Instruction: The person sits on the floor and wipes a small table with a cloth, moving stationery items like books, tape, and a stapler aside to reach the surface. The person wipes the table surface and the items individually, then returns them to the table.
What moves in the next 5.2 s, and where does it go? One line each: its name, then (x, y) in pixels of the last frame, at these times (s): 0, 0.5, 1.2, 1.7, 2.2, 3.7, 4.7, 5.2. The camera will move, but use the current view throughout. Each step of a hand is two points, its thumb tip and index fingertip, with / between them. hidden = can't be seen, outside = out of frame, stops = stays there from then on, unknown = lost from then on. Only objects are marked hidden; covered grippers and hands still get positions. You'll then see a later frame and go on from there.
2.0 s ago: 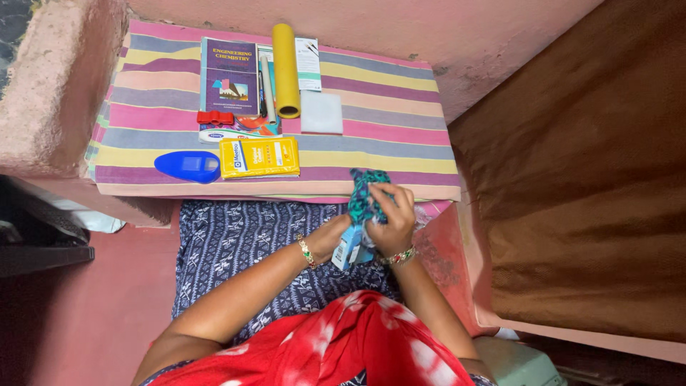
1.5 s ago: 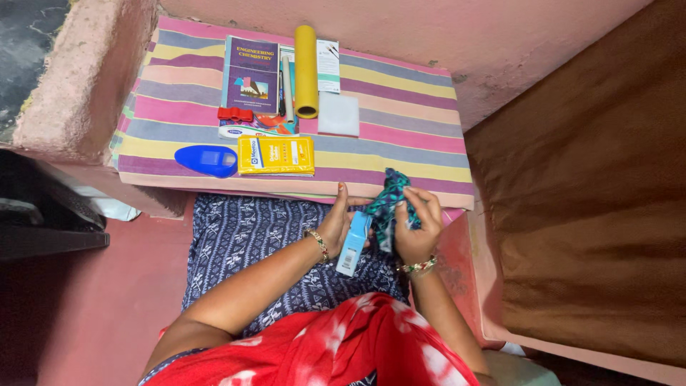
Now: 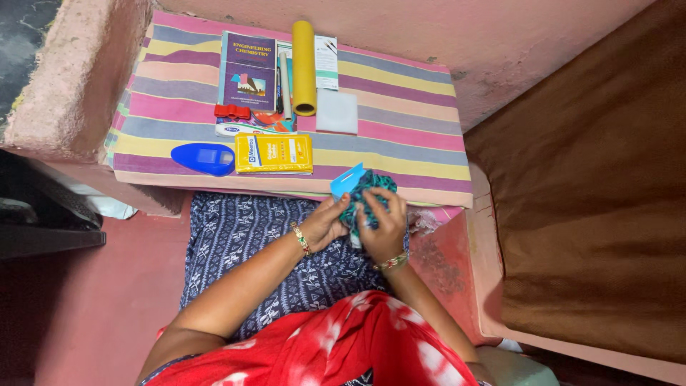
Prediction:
teal patterned cloth: (369, 199) (393, 179) (388, 178) (391, 176) (390, 177) (315, 219) stops
light blue paper clip box: (346, 183) (335, 162) (335, 138) (341, 133) (341, 133) (460, 178) (455, 169) (455, 169)
white square pad: (337, 112) (337, 112) (337, 112) (337, 112) (337, 112) (337, 112) (339, 114) (446, 126)
left hand: (347, 195)/(360, 191) (329, 174)/(323, 155) (325, 147)/(322, 124) (313, 189)/(317, 163) (306, 242)/(302, 207) (287, 223)/(303, 216) stops
right hand: (358, 205)/(364, 192) (397, 179)/(400, 171) (393, 179)/(396, 176) (395, 177)/(399, 174) (381, 194)/(390, 174) (462, 188)/(478, 187) (354, 133)/(366, 131) (461, 145)/(464, 146)

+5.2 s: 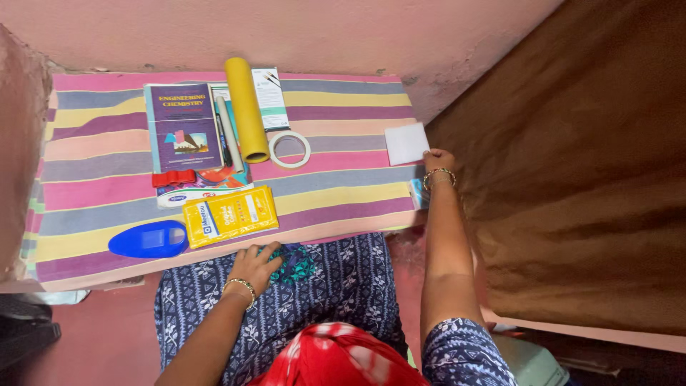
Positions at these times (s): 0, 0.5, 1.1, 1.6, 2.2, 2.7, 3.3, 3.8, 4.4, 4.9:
white square pad: (406, 144) (411, 157) stops
white tape roll: (289, 149) (289, 149) (296, 150) (415, 153) stops
yellow Maestro packet: (230, 216) (230, 216) (230, 216) (230, 216) (225, 219) (285, 172) (365, 141) (339, 119) (376, 105) (376, 105)
right hand: (425, 150)/(427, 151) (434, 160)/(445, 155) (306, 169)/(305, 162) (411, 172)/(415, 164) (270, 235)/(255, 189) (307, 198)/(320, 165) (367, 170)/(367, 163) (318, 138)/(315, 130) (285, 140)/(281, 112) (284, 130)/(288, 113)

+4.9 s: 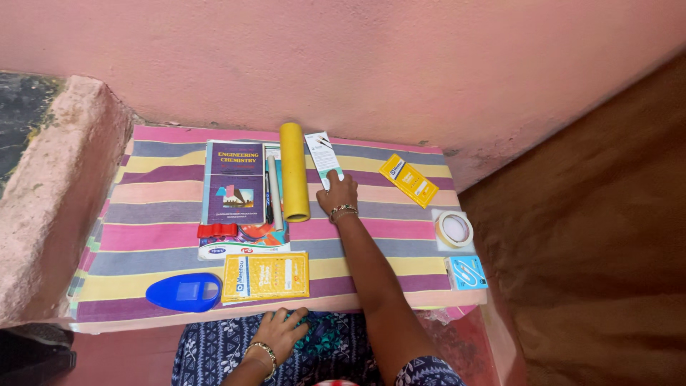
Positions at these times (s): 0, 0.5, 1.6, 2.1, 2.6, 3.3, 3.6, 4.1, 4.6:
yellow Maestro packet: (266, 277) (266, 277) (266, 277) (278, 276) (328, 263) (385, 231) (438, 188) (424, 180) (424, 180)
white and teal stylus box: (324, 159) (384, 185) (405, 180) stops
right hand: (324, 192)/(329, 176) (385, 216)/(394, 202) (314, 267)/(330, 250) (316, 271)/(321, 268) (360, 276)/(378, 257) (407, 247)/(411, 242) (449, 203)/(452, 198) (363, 244)/(369, 238) (297, 283)/(302, 254)

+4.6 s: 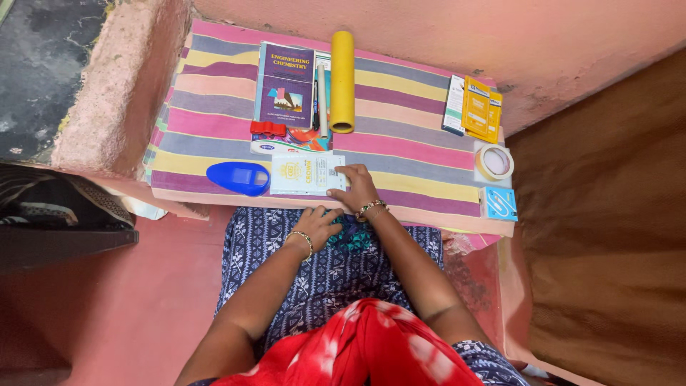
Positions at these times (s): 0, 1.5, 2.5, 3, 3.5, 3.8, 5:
teal patterned cloth: (352, 234) (347, 237) (351, 235) (346, 237) (347, 235) (348, 235) (387, 207)
white Crown packet: (308, 174) (474, 109) (474, 109) (474, 109) (474, 109) hidden hidden
white packet with black pictures: hidden (302, 179) (324, 181) (450, 147) (456, 138) (477, 107) (477, 107)
left hand: (325, 233)/(337, 230) (317, 234)/(332, 231) (324, 233)/(337, 229) (317, 238)/(334, 231) (319, 234)/(334, 230) (319, 235)/(334, 231) (353, 117)/(356, 97)
right hand: (331, 194)/(339, 168) (457, 149)/(459, 146) (345, 207)/(345, 180) (438, 170)/(448, 171) (455, 162)/(462, 155) (455, 148)/(461, 140) (396, 199)/(400, 185)

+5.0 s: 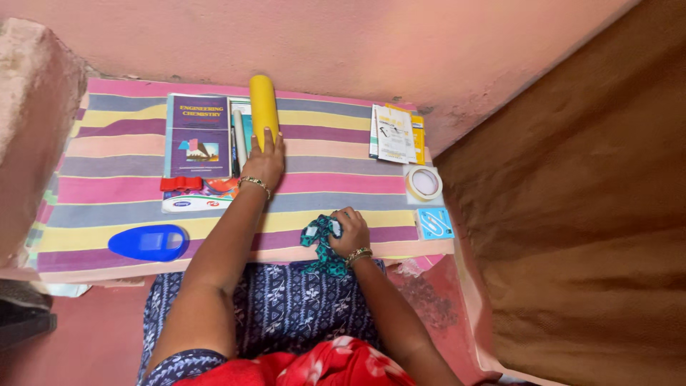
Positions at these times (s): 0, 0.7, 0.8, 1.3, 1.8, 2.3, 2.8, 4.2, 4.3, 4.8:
teal patterned cloth: (324, 242) (331, 256) (329, 255) (326, 238) (324, 239) (326, 236) (327, 237) (325, 236) (324, 236) (331, 247)
long yellow roll: (265, 116) (364, 128) (365, 128) (367, 134) stops
thin white tube: (239, 139) (239, 139) (239, 139) (245, 131) (267, 152) (325, 138) (347, 141) stops
black pen: (234, 153) (234, 153) (234, 153) (234, 153) (234, 153) (234, 153) (234, 153) (323, 185) (332, 186) (367, 186)
left hand: (277, 155)/(278, 134) (362, 166)/(371, 142) (366, 170)/(371, 141) (290, 178)/(282, 146) (288, 199)/(290, 182) (324, 176)/(331, 169) (344, 177)/(340, 146) (297, 196)/(299, 194) (305, 198)/(306, 196) (344, 196)/(346, 188)

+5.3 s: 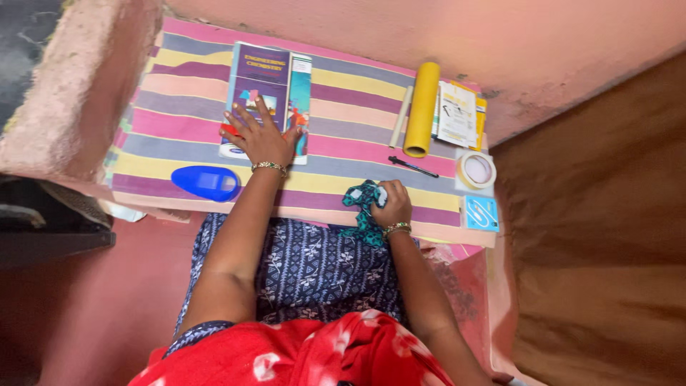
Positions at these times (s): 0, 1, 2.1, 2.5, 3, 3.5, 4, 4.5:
teal patterned cloth: (364, 209) (363, 206) (362, 214) (364, 214) (358, 217) (348, 247) (343, 263) (340, 262)
red buckle strap: (230, 131) (452, 157) (433, 152) stops
purple Engineering Chemistry book: (258, 86) (258, 86) (258, 86) (261, 96) (292, 98) (332, 144) (355, 182) (382, 192)
left hand: (300, 128)/(252, 97) (443, 183)/(456, 171) (301, 163)/(280, 158) (287, 150)/(230, 114) (295, 149)/(298, 126) (319, 192)/(328, 172) (345, 232)/(354, 202) (347, 219)/(348, 199)
right hand: (375, 201)/(380, 188) (368, 200)/(374, 187) (371, 204)/(377, 190) (373, 205)/(379, 191) (365, 216)/(367, 199) (356, 248)/(354, 236) (341, 278)/(339, 261) (343, 276)/(340, 256)

